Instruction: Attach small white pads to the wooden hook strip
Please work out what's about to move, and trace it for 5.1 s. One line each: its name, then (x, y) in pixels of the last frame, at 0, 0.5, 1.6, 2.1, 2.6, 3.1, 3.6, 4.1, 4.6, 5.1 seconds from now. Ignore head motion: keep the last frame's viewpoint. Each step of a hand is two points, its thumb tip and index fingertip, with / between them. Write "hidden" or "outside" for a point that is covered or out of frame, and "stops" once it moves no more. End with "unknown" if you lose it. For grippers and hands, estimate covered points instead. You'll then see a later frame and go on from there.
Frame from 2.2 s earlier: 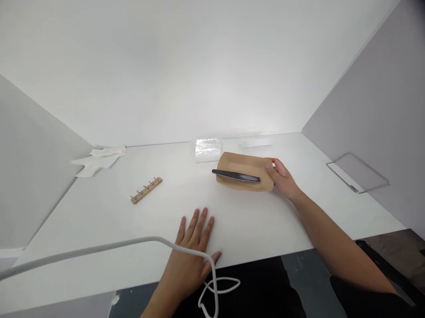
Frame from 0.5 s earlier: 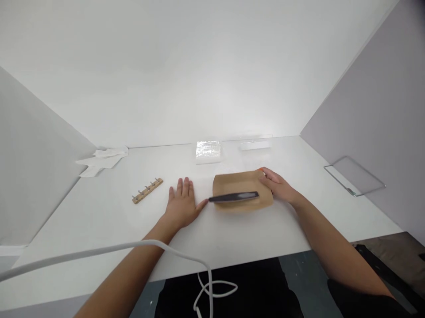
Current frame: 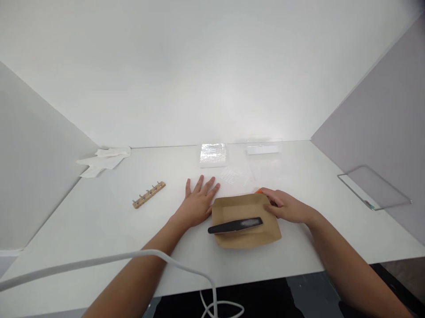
brown paper tray with black tweezers: (245, 221) (246, 220) (245, 222) (246, 226) (239, 227) (232, 227) (229, 232) (233, 228) stops
wooden strip with metal hooks: (149, 194) (149, 194) (160, 186) (187, 185) (185, 185) (192, 182) (207, 185) (207, 186) (213, 188) (215, 189)
left hand: (214, 202)/(220, 186) (195, 190)/(206, 189) (167, 183)/(163, 177) (192, 187)/(189, 173) (179, 192)/(175, 187) (187, 187)/(184, 190) (202, 189)/(200, 189) (202, 189)/(200, 181) (203, 190)/(200, 180) (205, 194)/(205, 182)
right hand: (264, 208)/(260, 206) (260, 202)/(263, 207) (262, 196)/(261, 202) (260, 196)/(259, 202) (257, 198)/(255, 203) (254, 199)/(253, 201) (252, 196)/(248, 195) (262, 168)/(253, 169) (234, 184)/(230, 181) (229, 189)/(227, 183)

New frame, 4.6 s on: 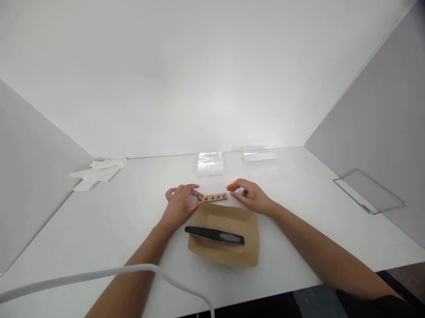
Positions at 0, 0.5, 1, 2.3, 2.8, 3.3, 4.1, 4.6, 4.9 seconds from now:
left hand: (202, 200)/(199, 189) (204, 204)/(203, 192) (206, 208)/(206, 193) (208, 203)/(208, 195) (208, 203)/(208, 195) (208, 202)/(208, 196) (216, 200)/(214, 200) stops
right hand: (233, 193)/(229, 190) (228, 199)/(226, 192) (228, 198)/(225, 191) (231, 196)/(230, 194) (228, 196)/(226, 190) (229, 198)/(227, 193) (225, 202)/(224, 197) stops

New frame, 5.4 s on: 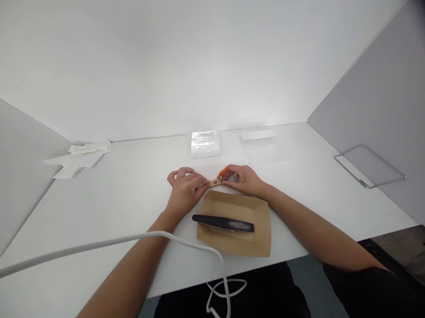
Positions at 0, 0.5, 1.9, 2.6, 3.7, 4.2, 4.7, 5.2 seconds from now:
left hand: (207, 181)/(207, 185) (207, 182)/(206, 182) (202, 184)/(200, 190) (200, 185)/(196, 185) (199, 185)/(197, 182) (201, 185)/(208, 184) (206, 183)/(206, 186) (207, 183)/(206, 184)

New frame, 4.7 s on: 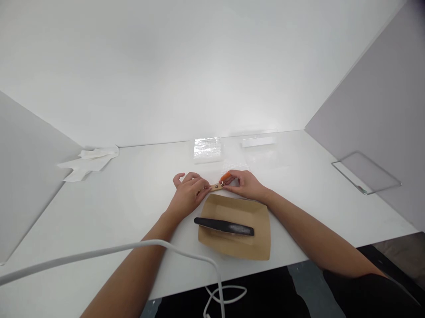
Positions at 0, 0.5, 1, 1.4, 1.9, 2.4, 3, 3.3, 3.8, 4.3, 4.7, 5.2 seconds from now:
right hand: (225, 188)/(222, 183) (225, 188)/(218, 183) (225, 188)/(218, 176) (226, 186)/(219, 176) (227, 187)/(216, 182) (226, 182)/(218, 173) (227, 184)/(219, 178) (231, 178)/(226, 178) (228, 180)/(223, 171) (224, 184)/(223, 167) (224, 184)/(221, 170) (224, 185)/(220, 175)

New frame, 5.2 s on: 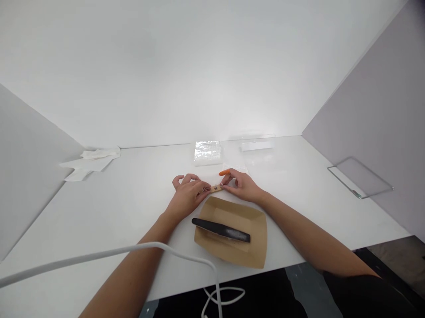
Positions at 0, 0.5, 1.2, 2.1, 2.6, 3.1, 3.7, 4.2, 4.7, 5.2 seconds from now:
left hand: (208, 191)/(209, 190) (206, 189)/(209, 190) (207, 186)/(207, 186) (219, 204)/(223, 202) (220, 209)/(225, 207) (220, 210)/(224, 209) (217, 210)/(220, 215) (220, 213)/(224, 211) (218, 210)/(223, 216) (219, 215)/(220, 223)
right hand: (223, 187)/(220, 177) (223, 187)/(220, 177) (229, 183)/(227, 177) (225, 208)/(233, 213) (224, 217)/(235, 216) (223, 216)/(235, 218) (224, 222)/(235, 224) (224, 220)/(234, 221) (222, 220)/(235, 220) (227, 215)/(229, 216)

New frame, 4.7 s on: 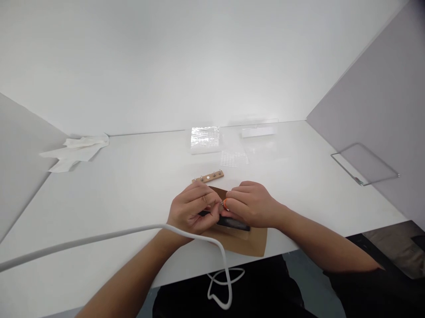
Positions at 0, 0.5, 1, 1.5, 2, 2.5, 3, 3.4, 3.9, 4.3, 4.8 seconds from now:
left hand: (216, 201)/(222, 208) (217, 207)/(219, 215) (220, 208)/(221, 204) (220, 202)/(218, 203) (222, 204)/(224, 207) (224, 209)/(228, 213) (222, 208)/(224, 212) (223, 207)/(222, 210) (221, 202)/(221, 204) (220, 204)/(221, 201) (217, 201)/(221, 198)
right hand: (221, 211)/(234, 211) (226, 207)/(228, 207) (228, 200)/(228, 205) (226, 203)/(231, 205) (227, 205)/(234, 205) (230, 207)/(232, 210) (228, 208)/(231, 207) (227, 206)/(234, 208) (229, 202)/(231, 201) (229, 202)/(229, 200) (229, 201)/(228, 198)

